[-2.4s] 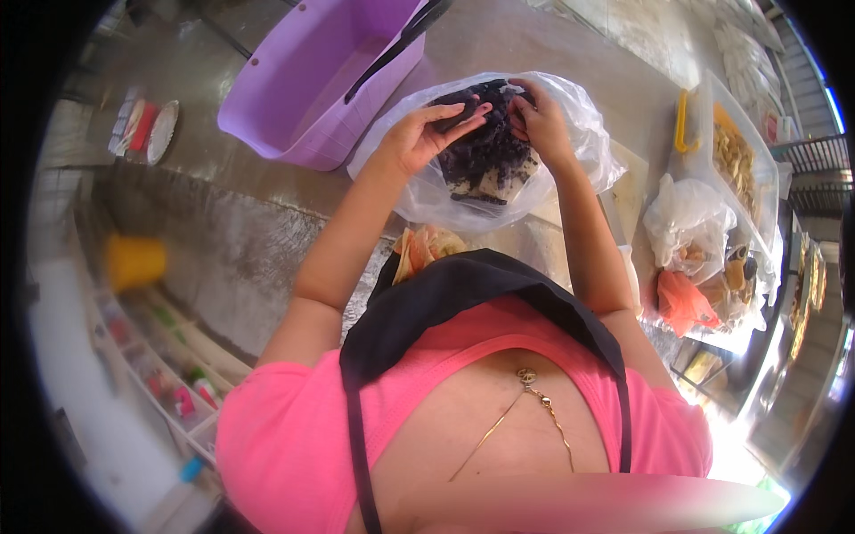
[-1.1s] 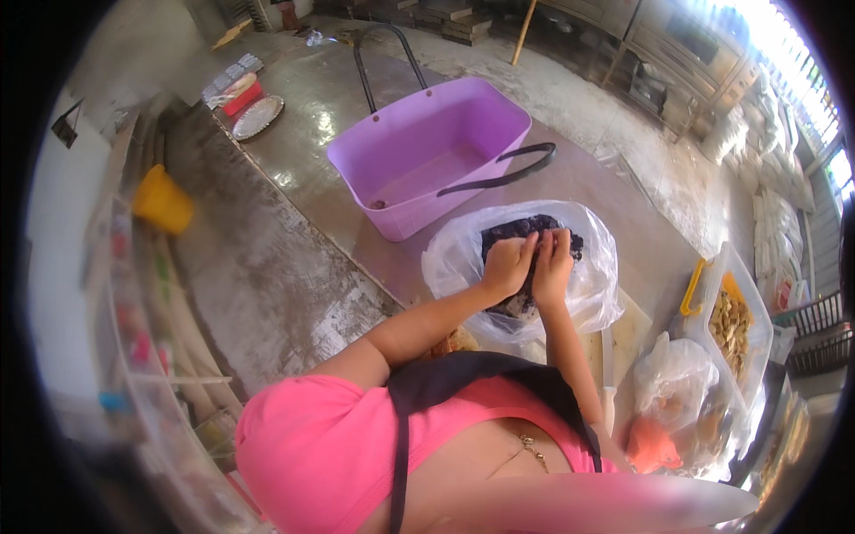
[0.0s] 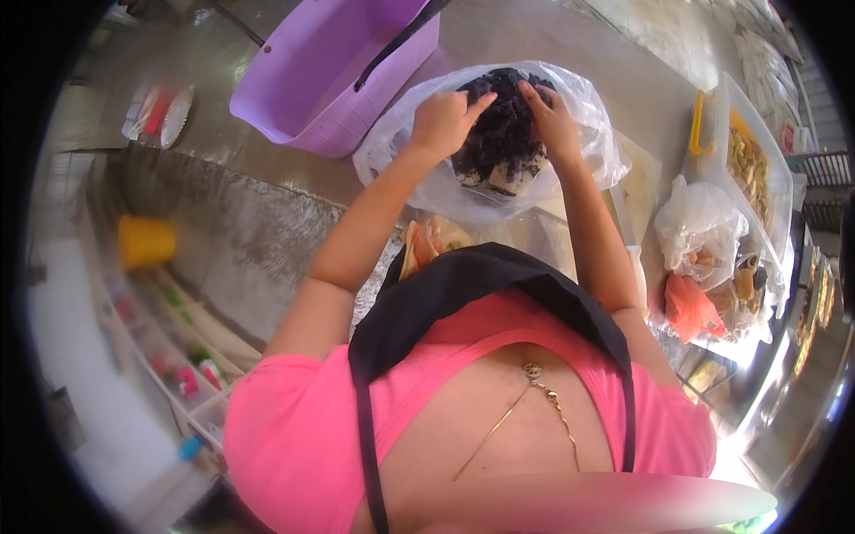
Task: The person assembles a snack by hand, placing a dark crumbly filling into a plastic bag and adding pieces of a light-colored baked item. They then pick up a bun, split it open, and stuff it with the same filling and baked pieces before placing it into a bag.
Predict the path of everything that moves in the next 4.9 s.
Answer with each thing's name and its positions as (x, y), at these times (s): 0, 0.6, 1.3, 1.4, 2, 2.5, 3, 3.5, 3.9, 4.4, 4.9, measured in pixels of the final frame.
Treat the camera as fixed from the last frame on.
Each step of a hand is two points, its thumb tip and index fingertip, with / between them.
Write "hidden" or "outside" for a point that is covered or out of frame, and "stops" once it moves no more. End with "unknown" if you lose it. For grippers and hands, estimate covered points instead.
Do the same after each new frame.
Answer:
dark crumbly filling: (502, 127) (493, 125) (477, 124) (477, 125) (500, 120) (495, 121) (494, 120) (491, 113) (493, 121) (491, 119) (488, 117)
left hand: (496, 99)/(468, 120) (483, 120)/(469, 113) (444, 166)/(451, 130) (444, 161)/(447, 124) (481, 117)/(482, 110) (477, 85)/(478, 90) (479, 104)/(484, 101) (464, 97)/(475, 89) (463, 65)/(473, 72) (471, 59)/(479, 74) (468, 82)/(472, 83)
right hand: (523, 85)/(528, 94) (516, 98)/(520, 95) (497, 109)/(498, 95) (498, 121)/(496, 97) (476, 115)/(488, 97) (489, 101)/(500, 107) (516, 108)/(531, 101) (468, 111)/(486, 88) (463, 102)/(480, 92) (466, 97)/(476, 102) (486, 104)/(497, 88)

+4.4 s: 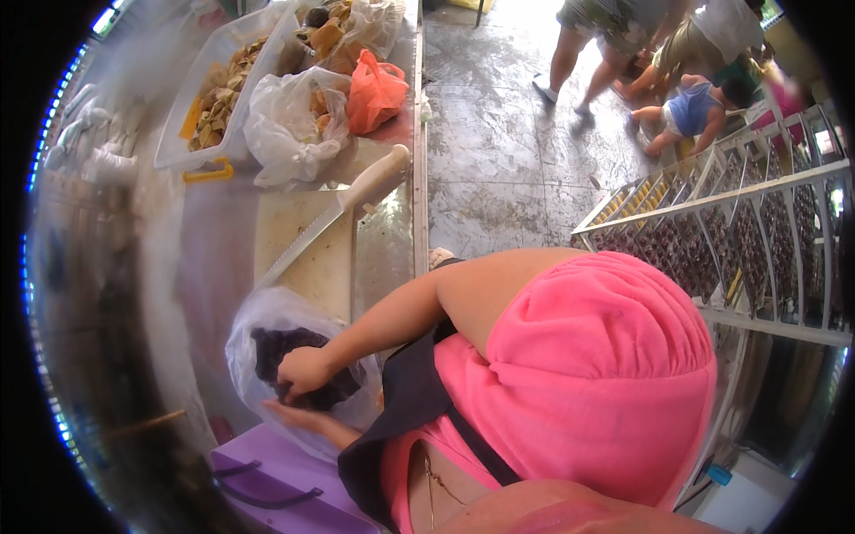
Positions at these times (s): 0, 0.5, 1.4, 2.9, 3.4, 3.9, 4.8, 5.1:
dark crumbly filling: (302, 367) (301, 371) (307, 372) (298, 363) (299, 376) stops
left hand: (264, 401)/(273, 384) (281, 404)/(281, 394) (295, 375)/(294, 371) (323, 384)/(284, 384) (362, 401)/(310, 395) (318, 371)/(297, 366) (304, 380)/(295, 378) (305, 378)/(295, 377)
right hand: (293, 403)/(293, 389) (292, 379)/(275, 372) (297, 350)/(279, 355) (368, 366)/(350, 370) (359, 367)/(322, 370) (302, 375)/(295, 365) (286, 352)/(276, 349) (300, 347)/(267, 365)

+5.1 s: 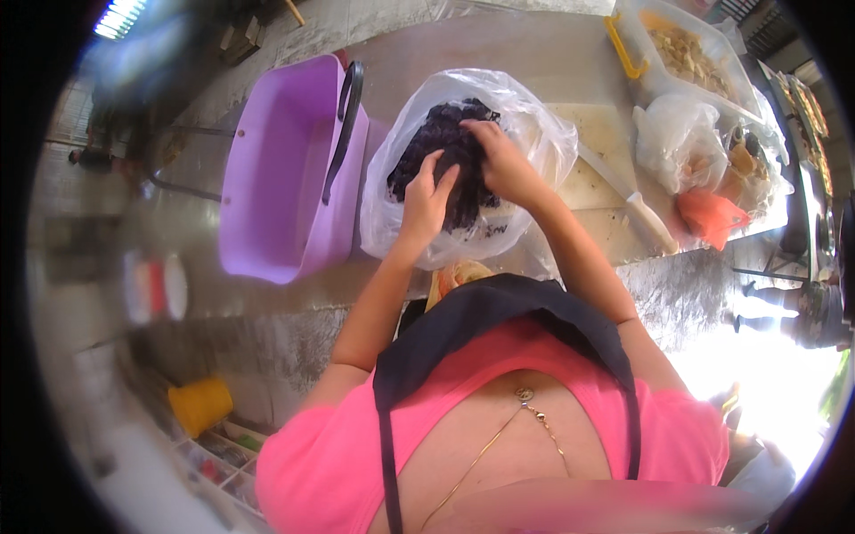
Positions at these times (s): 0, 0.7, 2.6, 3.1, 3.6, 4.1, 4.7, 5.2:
left hand: (455, 168)/(447, 154) (421, 157)/(440, 173) (433, 169)/(428, 148) (434, 165)/(427, 147) (412, 152)/(413, 148) (429, 152)/(434, 141) (444, 155)/(444, 149) (454, 147)/(449, 116)
right hand: (489, 161)/(464, 124) (439, 175)/(456, 161) (483, 131)/(476, 116) (478, 134)/(477, 126) (468, 162)/(477, 160) (470, 200)/(463, 183) (482, 151)/(487, 139) (475, 124)/(468, 104)

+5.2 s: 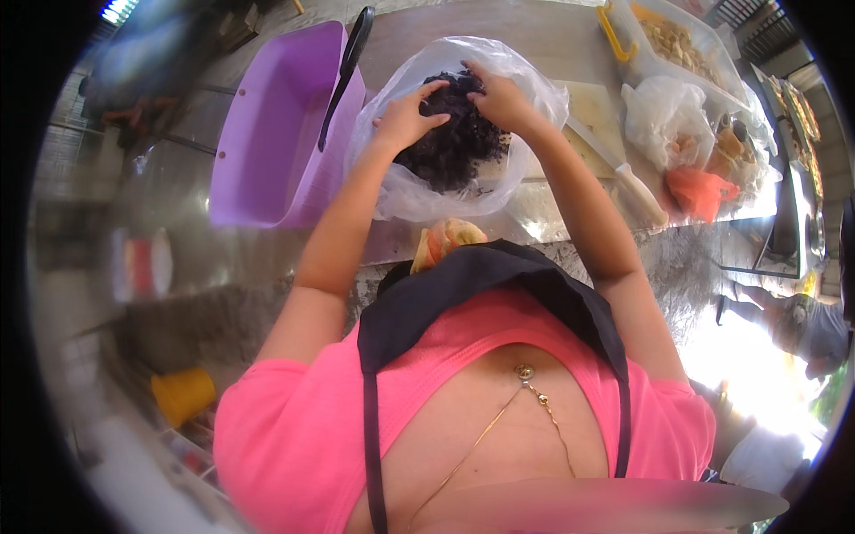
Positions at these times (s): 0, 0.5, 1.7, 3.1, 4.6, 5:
large translucent plastic bag: (452, 131) (462, 105) stops
round brown bun: hidden hidden (725, 125) (657, 126) (651, 148) (640, 144)
clear plastic bun wrapper: hidden hidden (725, 125) (661, 125) (660, 147) (651, 138)
left hand: (448, 114)/(444, 86) (423, 105)/(409, 96) (724, 160)/(727, 153) (648, 158)/(650, 98) (641, 174)/(643, 124) (633, 162)/(631, 123)
right hand: (470, 93)/(463, 74) (506, 65)/(507, 63) (722, 132)/(729, 116) (679, 135)/(682, 120) (673, 148)/(670, 141) (674, 135)/(666, 129)

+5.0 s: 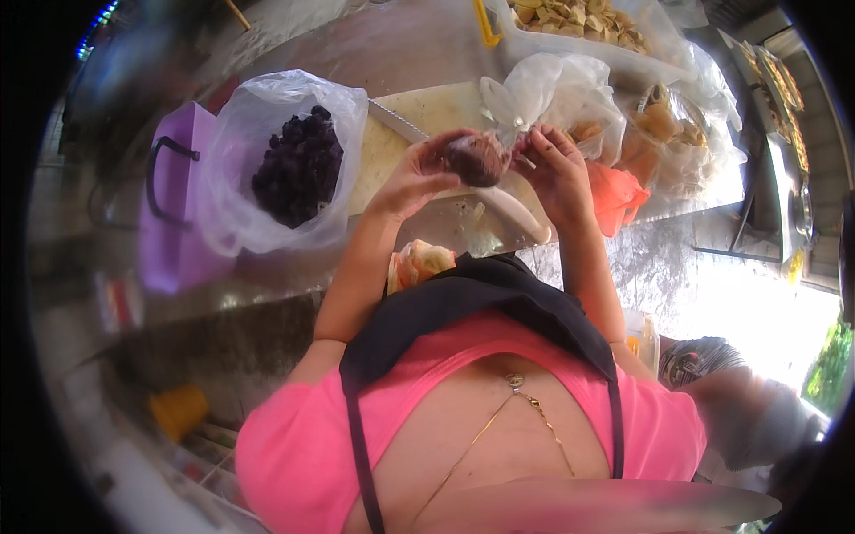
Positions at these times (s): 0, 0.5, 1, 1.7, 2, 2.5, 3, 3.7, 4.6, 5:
round brown bun: (476, 159) (473, 151) (472, 130) (480, 142) (460, 137) (449, 136) (432, 125) (460, 128) (518, 140) (524, 137)
clear plastic bun wrapper: (498, 146) (479, 139) (484, 121) (491, 114) (483, 106) (470, 118) (526, 86) hidden hidden hidden
brown paper bun liner: hidden hidden hidden hidden hidden hidden (434, 128) (477, 141) (558, 107) hidden
left hand: (456, 187)/(470, 132) (472, 175)/(471, 118) (487, 147)/(456, 105) (469, 160)/(467, 106) (451, 142)/(461, 118) (443, 137)/(455, 114) (406, 112)/(443, 101) (439, 112)/(461, 115) (499, 117)/(520, 115) (517, 130)/(520, 117)
right hand: (538, 133)/(530, 127) (494, 144)/(488, 134) (496, 122)/(498, 111) (507, 100)/(502, 92) (501, 95)/(494, 90) (489, 111)/(487, 84) (527, 84)/(526, 73) (486, 144)/(483, 129) (557, 101)/(560, 93) (538, 102)/(535, 90)

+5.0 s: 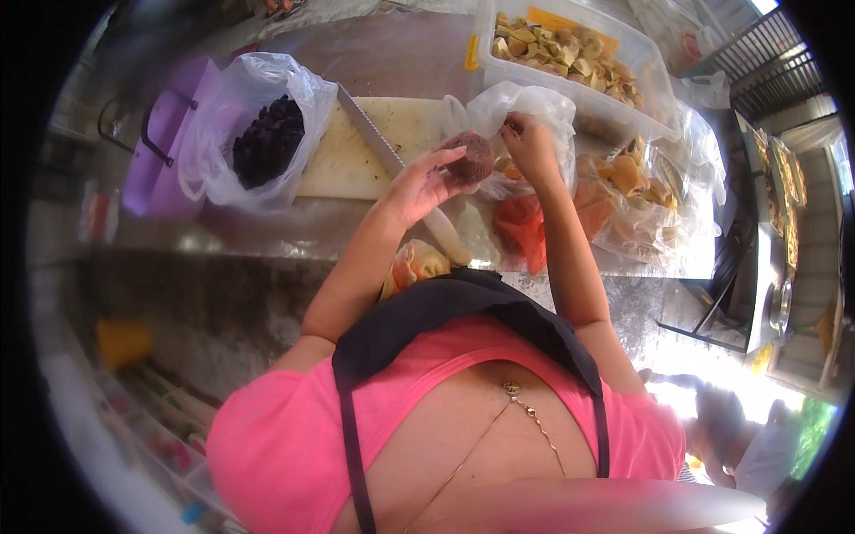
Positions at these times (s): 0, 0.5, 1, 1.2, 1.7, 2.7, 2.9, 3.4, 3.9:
round brown bun: (466, 158) (448, 156) (417, 161) (367, 144) (242, 146) (271, 129) (272, 119) (278, 120) (282, 130)
left hand: (457, 148)/(471, 138) (433, 146)/(450, 136) (398, 154)/(420, 135) (350, 144)/(370, 117) (232, 141)/(246, 126) (246, 113)/(262, 114) (260, 122)/(267, 114) (273, 124)/(278, 133) (266, 133)/(277, 119)
right hand: (502, 131)/(503, 119) (529, 134)/(517, 124) (413, 177)/(430, 130) (355, 168)/(371, 116) (237, 166)/(237, 127) (279, 99)/(283, 100) (281, 111)/(290, 93) (283, 106)/(290, 104) (299, 102)/(295, 102)

